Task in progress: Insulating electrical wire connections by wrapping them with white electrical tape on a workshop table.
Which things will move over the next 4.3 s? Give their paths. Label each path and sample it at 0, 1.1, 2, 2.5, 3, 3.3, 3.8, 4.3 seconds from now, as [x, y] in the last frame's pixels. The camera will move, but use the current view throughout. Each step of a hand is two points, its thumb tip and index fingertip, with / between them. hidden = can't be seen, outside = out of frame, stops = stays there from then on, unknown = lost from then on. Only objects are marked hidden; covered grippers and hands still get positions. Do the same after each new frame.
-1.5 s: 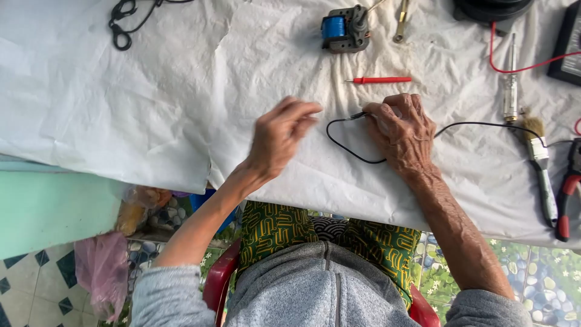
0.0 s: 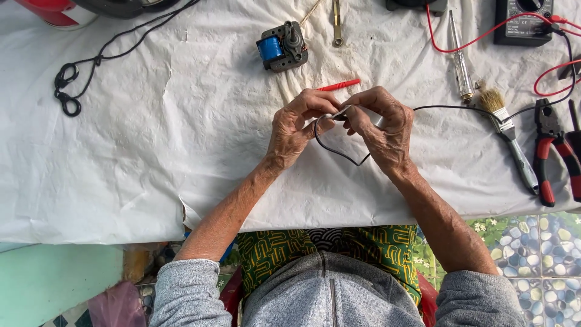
black test probe with black lead: [334, 116] [309, 144] [332, 251] [328, 248] [320, 242] [318, 133] [311, 106] [330, 76]
roll of whitish translucent tape: [368, 116] [363, 141] hidden hidden hidden [407, 84] [406, 75] [405, 66]
left hand: [340, 120]/[338, 109] [323, 112]/[329, 110] [336, 288]/[352, 294] unknown
right hand: [347, 107]/[346, 106] [342, 123]/[345, 123] unknown

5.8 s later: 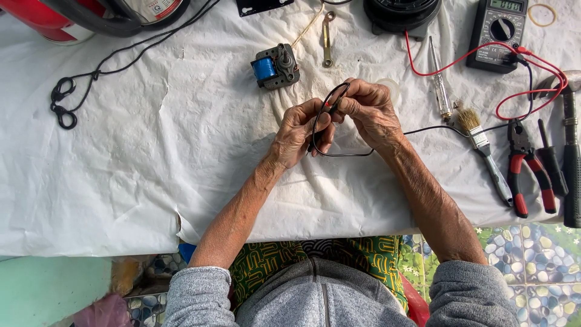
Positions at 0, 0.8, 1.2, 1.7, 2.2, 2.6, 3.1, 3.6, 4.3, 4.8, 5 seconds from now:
black test probe with black lead: [322, 127] [329, 108] [320, 107] [317, 105] [318, 86] [313, 90] [312, 92] [309, 91] [308, 92] [369, 83] [403, 70]
left hand: [332, 114]/[334, 119] [336, 114]/[329, 113] [323, 101]/[320, 101] [320, 104]/[315, 95] [297, 92]/[285, 81] [285, 88]/[285, 80] [287, 89]/[286, 84] [280, 87]/[279, 83] [280, 88]/[280, 84] [322, 106]/[317, 102] [326, 115]/[322, 98]
right hand: [335, 100]/[333, 100] [340, 90]/[333, 88] [341, 88]/[332, 85] [334, 97]/[334, 93] [356, 78]/[355, 77] [338, 92]/[341, 83] [340, 88]/[342, 87] [348, 84]/[348, 80] [349, 84]/[350, 86] [424, 52]/[430, 56] [445, 63]/[454, 65]

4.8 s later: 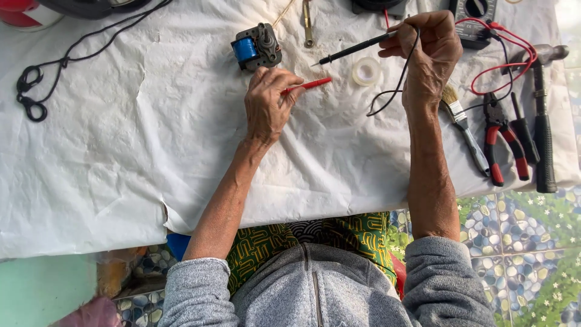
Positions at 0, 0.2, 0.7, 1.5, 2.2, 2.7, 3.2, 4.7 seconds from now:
black test probe with black lead: [352, 49] [382, 35] [479, 21] [439, 70] stops
red test probe: [307, 85] [312, 82] [315, 85] [316, 81] [306, 73] [294, 67] [298, 69] [305, 73]
red multimeter lead wire: [472, 20] [472, 20] [472, 20] [487, 12] [550, 18] [443, 37] [446, 39] [418, 47]
left hand: [306, 85]/[301, 80] [311, 95]/[306, 77] [307, 90]/[306, 82] [306, 82]/[304, 82] [299, 75]/[302, 73] [290, 70]/[289, 69] [290, 71]/[292, 69] [295, 78]/[289, 69]
right hand: [404, 24]/[410, 27] [424, 34]/[433, 36] [485, 60]/[483, 51] [387, 28]/[402, 26] [396, 14]/[396, 11] [343, 58]/[338, 55] [345, 63]/[339, 61] [330, 70]/[329, 66]

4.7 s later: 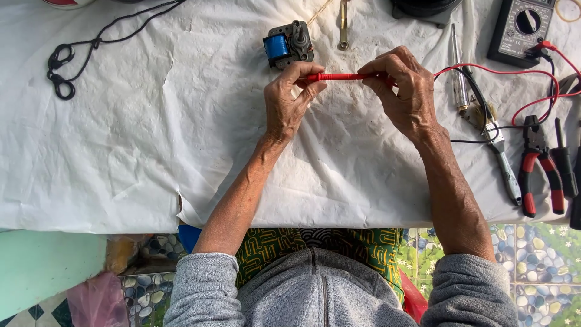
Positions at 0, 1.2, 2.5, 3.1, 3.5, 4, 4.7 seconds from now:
red test probe: [338, 77] [331, 75] [334, 97] [311, 83] [295, 79] [302, 82] [310, 95]
red multimeter lead wire: [477, 66] [484, 65] [462, 76] [452, 75] [458, 80] [456, 72] [453, 71]
roll of whitish translucent tape: [402, 78] [402, 78] [402, 78] [402, 78] [402, 78] [387, 106] [344, 110]
left hand: [326, 82]/[321, 71] [314, 78]/[311, 70] [341, 95]/[341, 93] [322, 76]/[324, 78] [305, 70]/[309, 70] [318, 73]/[316, 74] [332, 85]/[329, 87]
right hand: [363, 77]/[362, 72] [373, 82]/[370, 70] [341, 95]/[347, 82] [504, 40]/[519, 39] [501, 79]/[500, 79] [370, 117]/[374, 112] [351, 129]/[351, 120]

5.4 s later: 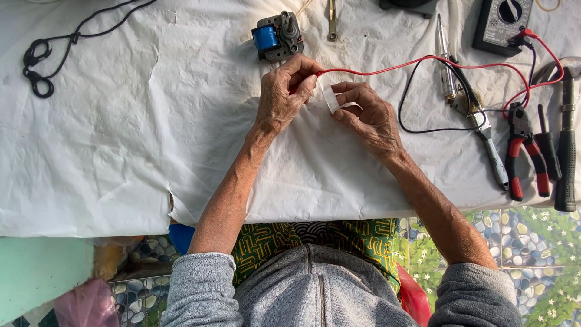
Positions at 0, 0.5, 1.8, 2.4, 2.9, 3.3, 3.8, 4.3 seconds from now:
red test probe: [298, 86] [300, 84] [311, 88] [305, 88] [312, 93] [313, 88] [306, 90] [311, 88]
red multimeter lead wire: [436, 58] [436, 59] [439, 61] [439, 63] [447, 63] [449, 61] [449, 60] [442, 59]
roll of whitish translucent tape: [330, 98] [330, 95] [334, 90] [339, 89] [340, 81] [333, 72] [332, 62] [328, 52]
left hand: [312, 78]/[322, 74] [316, 72]/[323, 76] [327, 88]/[326, 82] [326, 83]/[328, 82] [334, 90]/[333, 90] [332, 86]/[332, 81] [332, 83]/[330, 76] [332, 84]/[329, 78]
right hand: [337, 112]/[337, 105] [337, 108]/[336, 104] [337, 98]/[338, 92] [337, 86]/[342, 79] [342, 84]/[345, 79] [333, 90]/[340, 82] [338, 64]/[341, 63] [325, 65]/[333, 61]

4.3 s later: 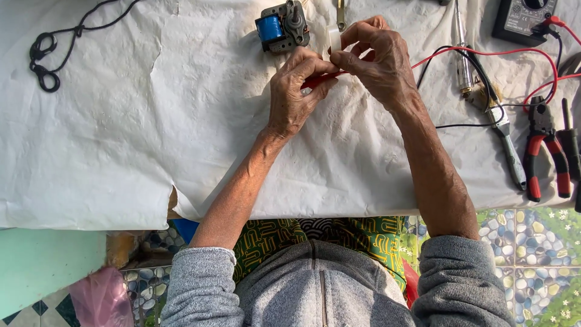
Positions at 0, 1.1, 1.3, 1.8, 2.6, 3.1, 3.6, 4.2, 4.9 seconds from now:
red test probe: [317, 81] [311, 82] [312, 84] [304, 80] [305, 72] [304, 78] [307, 78] [307, 79] [298, 80]
red multimeter lead wire: [458, 49] [451, 47] [449, 45] [442, 48] [440, 46] [453, 41] [449, 40] [449, 47] [444, 51]
roll of whitish translucent tape: [335, 42] [342, 34] [338, 35] [331, 37] [331, 90] [345, 79] [343, 89] [344, 87] [332, 78]
left hand: [339, 77]/[335, 70] [333, 73]/[321, 78] [329, 80]/[326, 77] [323, 72]/[321, 71] [320, 69]/[328, 61] [326, 65]/[333, 56] [330, 69]/[326, 60] [329, 71]/[325, 67] [324, 67]/[318, 71]
right hand: [332, 56]/[340, 52] [335, 44]/[347, 45] [331, 48]/[342, 50] [330, 51]/[334, 46] [344, 89]/[330, 91] [350, 65]/[342, 43] [332, 68]/[335, 66] [335, 67]/[336, 68] [327, 75]/[330, 46]

